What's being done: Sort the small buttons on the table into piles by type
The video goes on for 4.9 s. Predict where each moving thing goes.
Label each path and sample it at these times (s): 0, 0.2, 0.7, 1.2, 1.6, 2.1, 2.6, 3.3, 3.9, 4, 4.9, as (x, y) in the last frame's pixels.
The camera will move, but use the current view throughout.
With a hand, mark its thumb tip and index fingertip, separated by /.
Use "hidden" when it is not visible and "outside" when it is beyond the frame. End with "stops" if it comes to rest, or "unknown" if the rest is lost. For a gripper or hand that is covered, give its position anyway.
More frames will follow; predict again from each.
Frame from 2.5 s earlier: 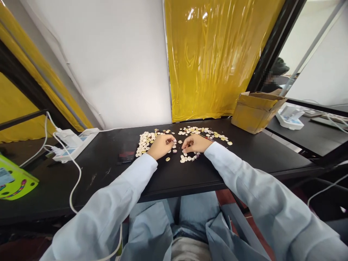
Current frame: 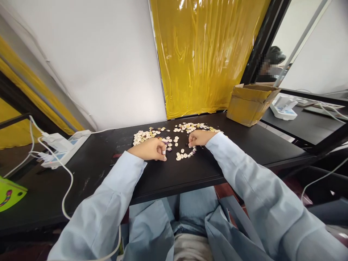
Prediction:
small patterned button: (190, 146) (190, 146) (183, 134) (174, 140) (173, 139) (173, 139) hidden hidden hidden hidden hidden
round white button: (182, 151) (182, 151) (182, 151) (182, 151) (182, 151) (182, 151) (182, 151) (176, 138) hidden hidden hidden
small pale button: hidden hidden hidden hidden hidden hidden hidden hidden hidden (189, 142) (175, 138)
left hand: (165, 161)/(163, 157) (168, 160)/(166, 157) (173, 143)/(173, 141) (173, 139)/(172, 139) (173, 142)/(172, 136) (174, 141)/(172, 137) (167, 143)/(169, 143) (177, 140)/(176, 138) (171, 137)/(169, 132) (172, 137)/(169, 133) (175, 142)/(172, 136)
right hand: (189, 147)/(191, 146) (190, 147)/(192, 146) (184, 138)/(183, 136) (175, 140)/(177, 139) (175, 140)/(177, 140) (173, 141)/(176, 141) (184, 152)/(180, 148) (178, 144)/(180, 140) (191, 148)/(190, 145) (189, 146)/(189, 143) (176, 139)/(177, 136)

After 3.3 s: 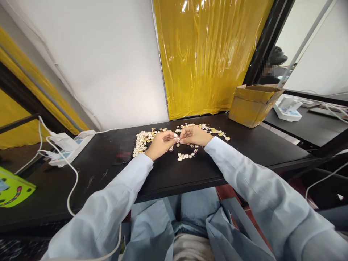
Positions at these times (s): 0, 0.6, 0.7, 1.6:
small pale button: hidden hidden (191, 143) (177, 139)
left hand: (179, 141)/(178, 138) (173, 137)/(171, 132) (174, 138)/(171, 133) (177, 143)/(175, 136)
right hand: (180, 144)/(182, 140) (193, 148)/(192, 146) (191, 146)/(191, 143) (178, 140)/(179, 137)

